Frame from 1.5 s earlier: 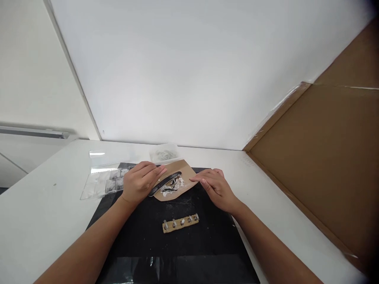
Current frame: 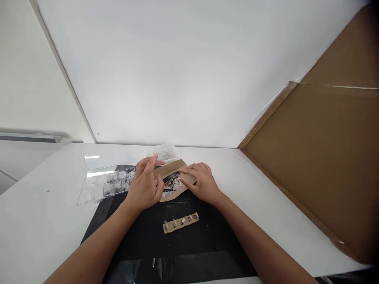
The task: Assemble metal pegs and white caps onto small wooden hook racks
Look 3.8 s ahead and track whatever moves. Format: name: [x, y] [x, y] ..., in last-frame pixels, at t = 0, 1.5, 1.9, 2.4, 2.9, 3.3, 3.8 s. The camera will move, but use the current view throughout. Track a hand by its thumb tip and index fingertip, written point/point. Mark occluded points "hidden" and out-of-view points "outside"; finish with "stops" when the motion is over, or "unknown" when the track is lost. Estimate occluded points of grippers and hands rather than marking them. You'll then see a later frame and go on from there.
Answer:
left hand: [159, 176]/[159, 155] [166, 181]/[168, 180] [176, 185]/[179, 178] [175, 184]/[180, 178] [177, 183]/[177, 179] [178, 186]/[181, 180] [177, 182]/[180, 180]
right hand: [182, 178]/[179, 172] [183, 178]/[181, 173] [185, 175]/[186, 171] [185, 174]/[187, 172] [182, 178]/[178, 173] [182, 187]/[173, 177] [178, 189]/[175, 186]

